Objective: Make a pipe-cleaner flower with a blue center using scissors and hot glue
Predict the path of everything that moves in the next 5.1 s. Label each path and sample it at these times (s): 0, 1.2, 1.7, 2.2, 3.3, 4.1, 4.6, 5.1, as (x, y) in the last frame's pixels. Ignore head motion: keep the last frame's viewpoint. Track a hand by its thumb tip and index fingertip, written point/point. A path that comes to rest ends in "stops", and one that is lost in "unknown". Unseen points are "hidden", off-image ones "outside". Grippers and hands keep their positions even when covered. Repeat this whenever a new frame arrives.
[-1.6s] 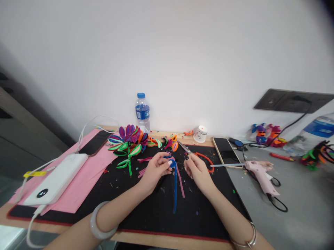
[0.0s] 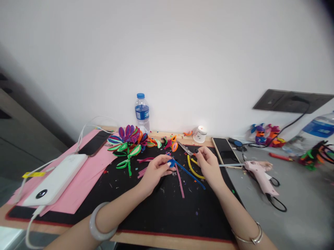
pink hot glue gun: (259, 174) (260, 172) (263, 171) (275, 160) (200, 167) stops
right hand: (197, 151)/(199, 158) (252, 170)/(264, 167) (255, 174)/(263, 175) (256, 161)/(257, 165) (197, 168)/(190, 172) stops

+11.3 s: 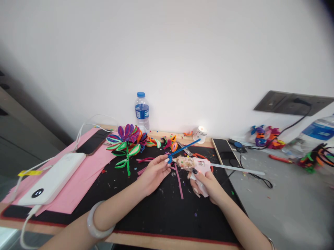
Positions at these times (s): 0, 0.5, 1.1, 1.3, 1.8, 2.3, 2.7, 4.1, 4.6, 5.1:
pink hot glue gun: (199, 168) (199, 169) (199, 168) (199, 168) (198, 169) (199, 168) (200, 168) (222, 157) (270, 162) (266, 174)
right hand: (194, 170)/(190, 176) (193, 171)/(190, 177) (194, 170)/(190, 176) (194, 170)/(190, 176) (193, 172)/(189, 178) (194, 170)/(190, 176) (194, 169)/(190, 175) (215, 162)/(210, 161) (263, 170)/(267, 168) unknown

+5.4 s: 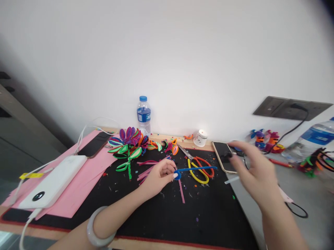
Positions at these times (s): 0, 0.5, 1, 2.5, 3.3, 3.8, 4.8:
coiled blue pipe cleaner: (177, 174) (175, 169) (173, 167) (176, 171) stops
left hand: (178, 175)/(176, 170) (175, 170)/(172, 165) (173, 168)/(170, 163) (174, 169)/(173, 165) (174, 170)/(174, 165) (175, 171)/(174, 165) (177, 171)/(176, 166)
right hand: (232, 157)/(227, 145) (193, 166)/(187, 167) (189, 172)/(183, 171) (177, 182)/(179, 182) (174, 181)/(179, 182) (173, 181)/(181, 172) (175, 179)/(175, 170)

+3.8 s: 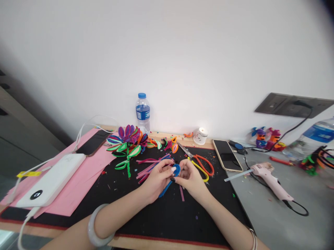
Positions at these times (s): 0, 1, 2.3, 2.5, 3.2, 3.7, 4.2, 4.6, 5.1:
coiled blue pipe cleaner: (176, 169) (178, 170) (178, 170) (178, 170) (180, 173) (182, 171) (180, 174) stops
left hand: (175, 169)/(174, 163) (177, 169)/(175, 164) (176, 170)/(173, 164) (176, 170)/(173, 164) (177, 172)/(174, 165) (172, 165)/(175, 164) (175, 169)/(172, 164) (173, 165)/(170, 163) (168, 160)/(169, 158)
right hand: (173, 179)/(180, 170) (175, 177)/(175, 168) (177, 176)/(173, 162) (178, 176)/(174, 163) (177, 178)/(176, 170) (181, 175)/(179, 169) (180, 179)/(177, 172) stops

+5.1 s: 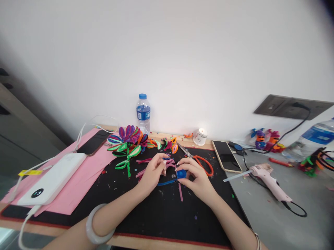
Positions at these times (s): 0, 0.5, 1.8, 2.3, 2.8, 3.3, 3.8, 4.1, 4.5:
left hand: (167, 160)/(169, 158) (174, 170)/(178, 176) (173, 174)/(175, 173) (172, 172)/(173, 174) (170, 170)/(173, 171) (166, 163)/(171, 163) (164, 165)/(169, 165) (166, 168)/(169, 168) (169, 167)/(171, 168)

